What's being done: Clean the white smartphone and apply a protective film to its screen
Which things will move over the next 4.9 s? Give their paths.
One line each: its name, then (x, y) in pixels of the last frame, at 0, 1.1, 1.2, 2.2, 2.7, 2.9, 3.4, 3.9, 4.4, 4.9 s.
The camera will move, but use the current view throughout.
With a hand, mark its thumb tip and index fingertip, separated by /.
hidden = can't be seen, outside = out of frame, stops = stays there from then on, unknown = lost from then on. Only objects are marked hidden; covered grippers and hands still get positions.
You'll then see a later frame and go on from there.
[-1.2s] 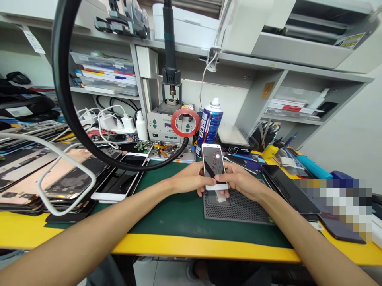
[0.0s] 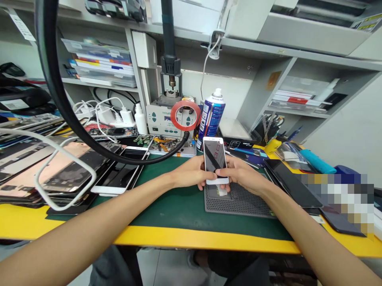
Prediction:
left hand: (219, 177)/(222, 172) (219, 178)/(219, 174) (219, 178)/(219, 173) (218, 179)/(221, 174) (218, 178)/(221, 173) (218, 178)/(220, 173) (219, 178)/(221, 173) (213, 176)/(220, 165) (216, 174)/(223, 154) (206, 140)/(220, 151)
right hand: (214, 173)/(211, 169) (214, 174)/(212, 170) (214, 174)/(212, 170) (215, 174)/(214, 173) (215, 174)/(213, 172) (215, 173)/(214, 172) (214, 174)/(213, 171) (214, 171)/(212, 165) (219, 155)/(216, 163) (223, 158)/(214, 151)

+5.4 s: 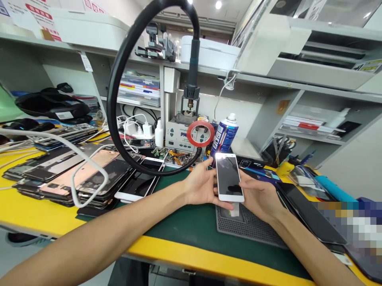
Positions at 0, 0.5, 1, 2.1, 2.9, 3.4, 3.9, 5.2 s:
left hand: (215, 156)/(234, 171) (225, 171)/(231, 178) (225, 168)/(231, 179) (226, 169)/(233, 180) (227, 172)/(232, 182) (228, 171)/(234, 180) (230, 174)/(235, 181) (232, 175)/(236, 183)
right hand: (239, 182)/(225, 164) (229, 176)/(226, 172) (233, 172)/(225, 168) (233, 173)/(225, 172) (234, 170)/(224, 167) (229, 181)/(225, 173) (230, 177)/(225, 173) (232, 174)/(225, 172)

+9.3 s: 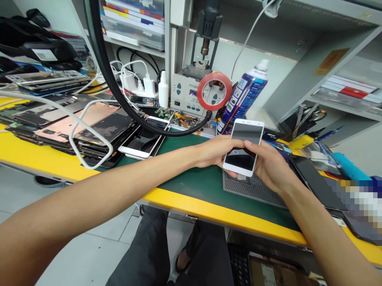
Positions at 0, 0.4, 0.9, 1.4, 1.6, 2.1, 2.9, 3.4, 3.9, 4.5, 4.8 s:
left hand: (253, 146)/(255, 147) (253, 145)/(256, 149) (254, 146)/(257, 148) (255, 147)/(255, 150) (255, 148)/(255, 149) (253, 146)/(255, 149) (253, 148)/(255, 149) (252, 146)/(254, 150) (251, 147)/(253, 150) (242, 159)/(250, 147) (240, 154)/(252, 145)
right hand: (244, 141)/(238, 139) (244, 141)/(238, 139) (244, 141)/(238, 140) (244, 141)/(238, 139) (244, 142)/(237, 138) (244, 141)/(237, 138) (244, 142)/(237, 138) (244, 143)/(238, 138) (244, 143)/(237, 138) (244, 144)/(240, 140) (243, 150)/(239, 141)

